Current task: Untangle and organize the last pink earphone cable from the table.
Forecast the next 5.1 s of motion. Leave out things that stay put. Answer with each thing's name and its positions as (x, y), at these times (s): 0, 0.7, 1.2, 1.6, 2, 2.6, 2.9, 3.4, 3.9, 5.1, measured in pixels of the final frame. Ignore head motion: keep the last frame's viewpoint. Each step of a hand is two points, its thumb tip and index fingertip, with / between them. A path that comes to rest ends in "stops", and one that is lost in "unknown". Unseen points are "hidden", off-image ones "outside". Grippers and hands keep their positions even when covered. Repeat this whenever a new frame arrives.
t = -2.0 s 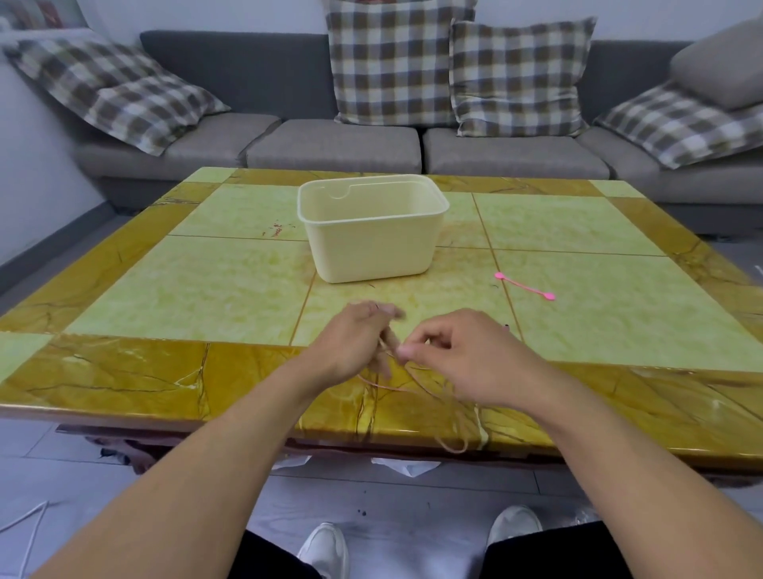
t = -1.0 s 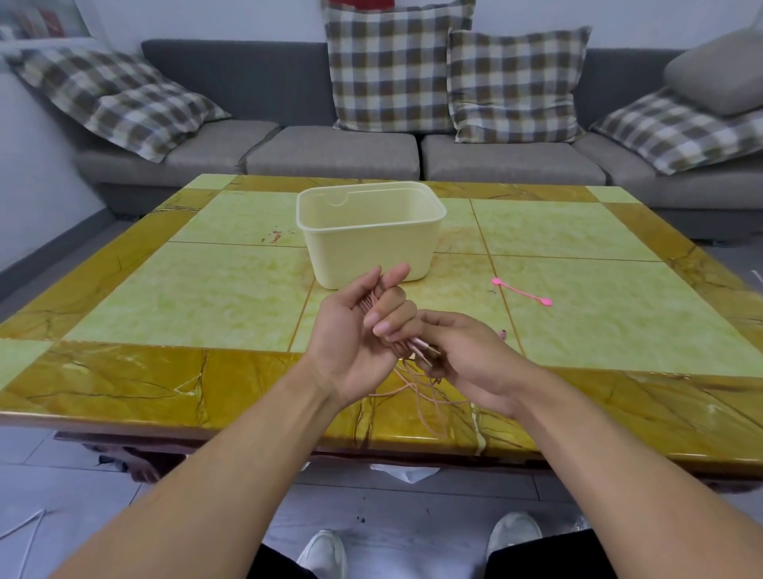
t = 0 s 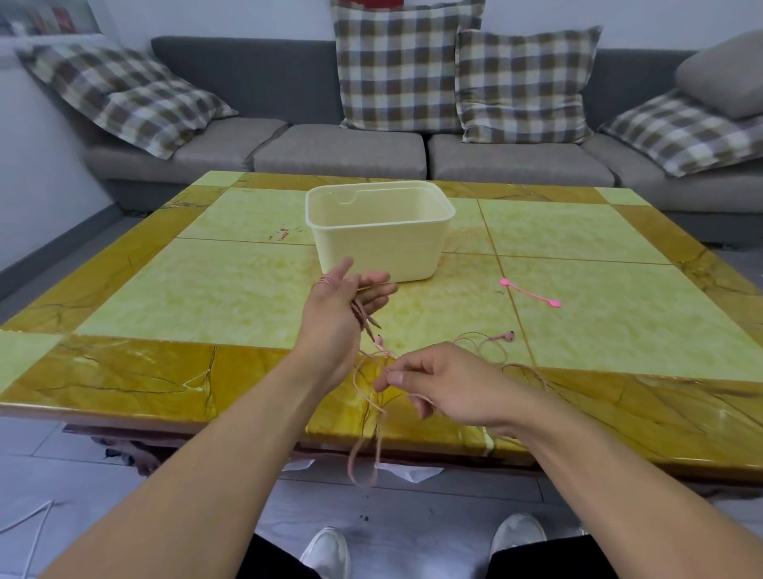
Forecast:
pink earphone cable: (365, 325) (435, 345) (386, 314) (402, 358) (398, 330) (409, 356) (412, 369) (366, 310) (413, 357) (426, 323)
left hand: (349, 280)/(352, 260) (452, 336)/(404, 352) (385, 280)/(398, 260) (424, 315)/(429, 390) (414, 284)/(448, 298) (417, 324)/(423, 371) (448, 335)/(425, 391) (347, 270)/(379, 263) (446, 318)/(440, 388) (445, 287)/(488, 328)
right hand: (387, 373)/(376, 387) (447, 298)/(433, 311) (391, 360)/(382, 367) (428, 325)/(429, 333) (416, 323)/(405, 335) (418, 359)/(417, 375) (437, 327)/(434, 339) (402, 389)/(394, 405) (456, 293)/(454, 314) (445, 303)/(441, 312)

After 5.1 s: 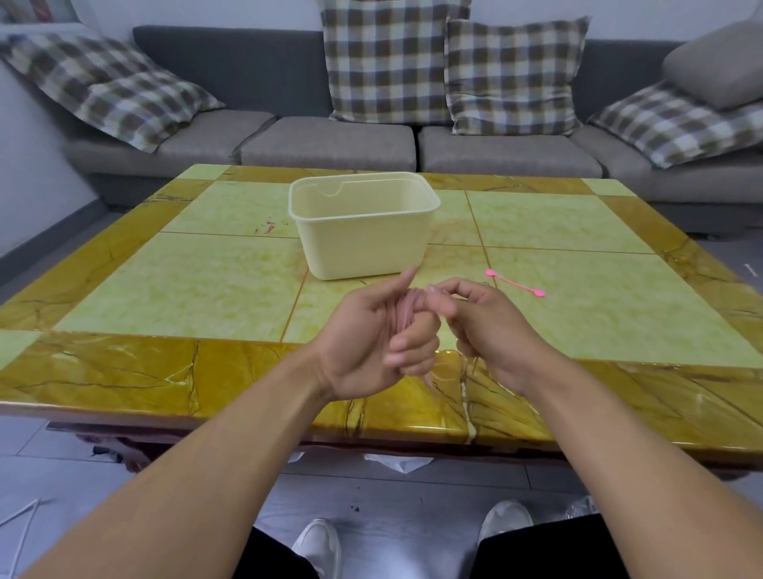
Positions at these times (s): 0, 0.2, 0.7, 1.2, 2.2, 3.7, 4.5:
pink earphone cable: (405, 313) (409, 311) (376, 306) (383, 309) (394, 331) (387, 338) (343, 292)
left hand: (424, 275)/(464, 315) (409, 270)/(450, 259) (367, 275)/(370, 261) (377, 279)/(367, 262) (401, 286)/(441, 291) (415, 290)/(424, 376) (322, 253)/(344, 250)
right hand: (426, 292)/(422, 302) (406, 323)/(408, 347) (391, 315)/(398, 313) (401, 304)/(404, 311) (422, 279)/(404, 275) (414, 300)/(418, 322) (381, 346)/(379, 355)

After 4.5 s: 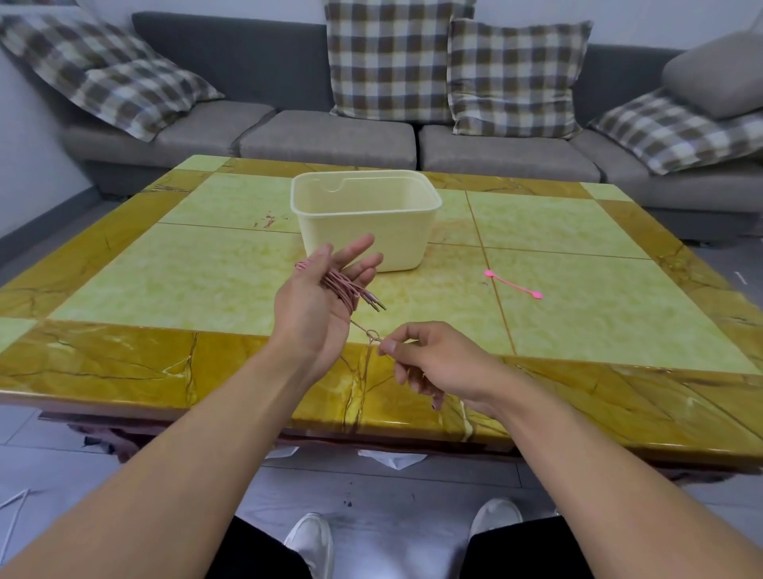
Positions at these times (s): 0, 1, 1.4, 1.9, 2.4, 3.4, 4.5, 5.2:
pink earphone cable: (346, 289) (349, 303) (338, 294) (366, 305) (371, 289) (400, 334) (412, 366) (427, 345)
left hand: (326, 249)/(348, 246) (347, 261)/(379, 247) (371, 274)/(349, 264) (384, 256)/(424, 251) (364, 251)/(396, 236) (411, 275)/(401, 353) (419, 295)/(408, 347) (449, 389)/(427, 325)
right hand: (382, 343)/(379, 352) (391, 318)/(393, 325) (406, 305)/(390, 320) (392, 328)/(395, 328) (377, 355)/(361, 371) (423, 309)/(402, 307) (418, 337)/(423, 344) (430, 333)/(435, 338)

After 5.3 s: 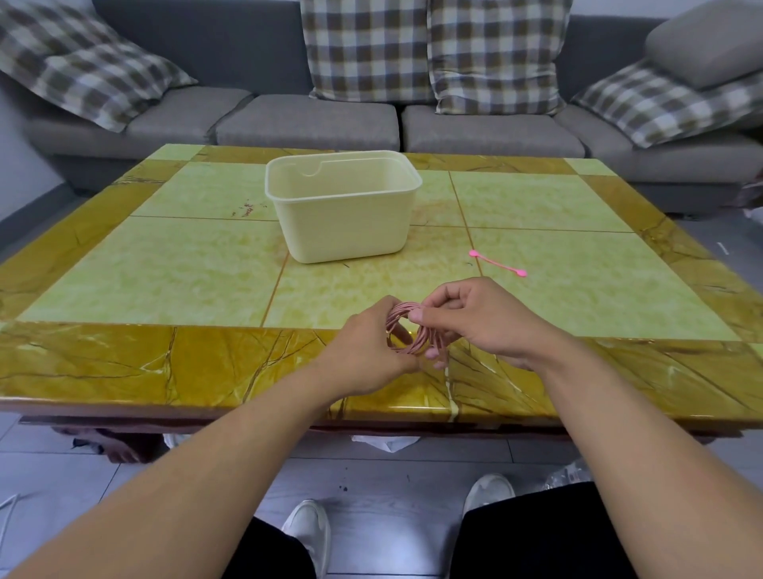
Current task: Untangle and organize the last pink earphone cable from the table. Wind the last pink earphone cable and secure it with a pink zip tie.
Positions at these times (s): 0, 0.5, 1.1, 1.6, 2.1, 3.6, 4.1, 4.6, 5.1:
pink earphone cable: (411, 328) (417, 325) (421, 325) (427, 303) (434, 265) (404, 321) (398, 275) (411, 295) (406, 294)
pink zip tie with round ends: (497, 264) (497, 264) (497, 264) (497, 264) (493, 262) (416, 292) (389, 289) (395, 318) (390, 321)
left hand: (426, 362)/(414, 318) (422, 339)/(419, 352) (441, 304)/(422, 346) (427, 317)/(409, 319) (412, 270)/(427, 285) (393, 268)/(396, 323) (369, 273)/(375, 304) (391, 268)/(391, 325) (383, 274)/(378, 322)
right hand: (413, 317)/(420, 320) (424, 316)/(428, 315) (407, 298)/(428, 311) (420, 273)/(440, 292) (496, 269)/(504, 254) (394, 295)/(397, 312) (391, 300)/(402, 299) (398, 318)/(395, 307) (397, 306)/(398, 304)

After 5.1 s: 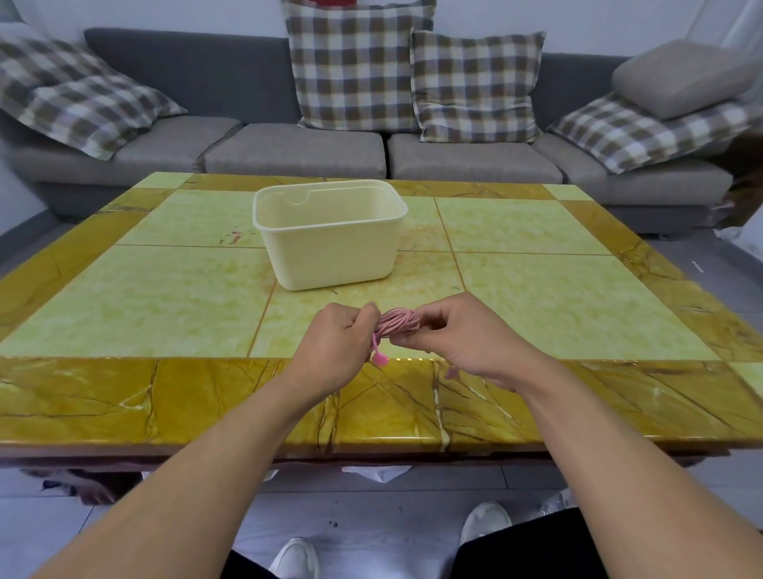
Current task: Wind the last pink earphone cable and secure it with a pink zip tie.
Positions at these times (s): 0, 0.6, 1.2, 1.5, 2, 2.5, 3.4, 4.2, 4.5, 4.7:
pink earphone cable: (393, 324) (370, 298) (391, 309) (390, 309) (382, 308) (376, 310) (379, 299) (410, 383) (407, 357) (386, 348)
pink zip tie with round ends: (378, 351) (371, 323) (379, 334) (381, 337) (377, 334) (374, 334) (379, 325) (408, 360) (401, 339) (380, 326)
left hand: (371, 303)/(366, 352) (363, 307)/(381, 323) (386, 308)/(406, 336) (388, 302)/(407, 326) (382, 294)/(396, 323) (383, 293)/(393, 325) (360, 295)/(375, 321) (415, 353)/(369, 386) (392, 334)/(392, 378) (381, 323)/(398, 359)
right hand: (385, 336)/(386, 334) (382, 308)/(375, 311) (382, 309)/(388, 307) (380, 311)/(388, 313) (386, 290)/(389, 296) (379, 302)/(382, 307) (385, 336)/(391, 337) (410, 352)/(417, 335) (400, 325)/(413, 313) (382, 326)/(386, 319)

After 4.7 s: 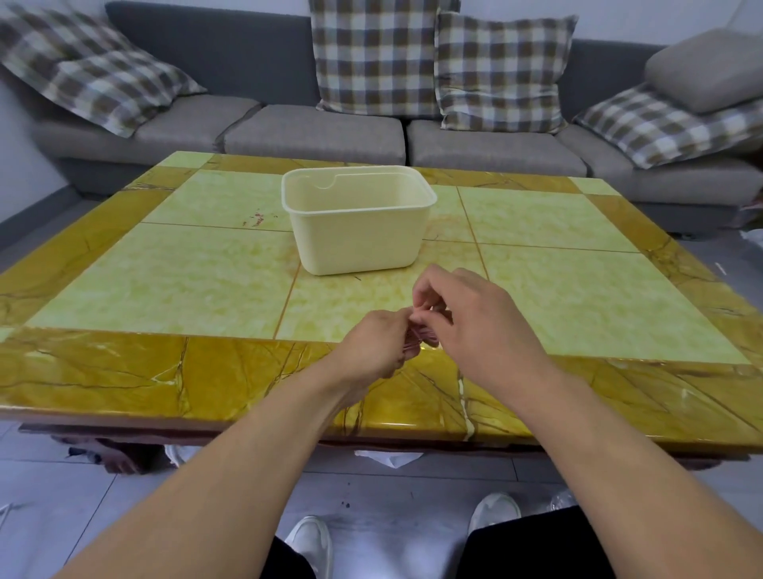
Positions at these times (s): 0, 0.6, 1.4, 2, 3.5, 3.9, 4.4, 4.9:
pink earphone cable: (417, 335) (412, 296) (417, 320) (412, 343) (416, 332) (409, 332) (405, 323) (414, 327)
pink zip tie with round ends: (414, 313) (397, 281) (404, 297) (420, 325) (421, 311) (418, 315) (409, 311) (411, 318)
left hand: (412, 311)/(430, 347) (404, 288)/(423, 279) (412, 303)/(423, 309) (419, 326)/(438, 331) (416, 316)/(422, 323) (406, 317)/(423, 327) (400, 304)/(416, 318) (415, 318)/(416, 318)
right hand: (415, 314)/(420, 306) (413, 275)/(420, 270) (416, 302)/(405, 293) (421, 321)/(413, 319) (421, 303)/(420, 295) (413, 306)/(410, 286) (424, 314)/(415, 296) (433, 330)/(425, 304)

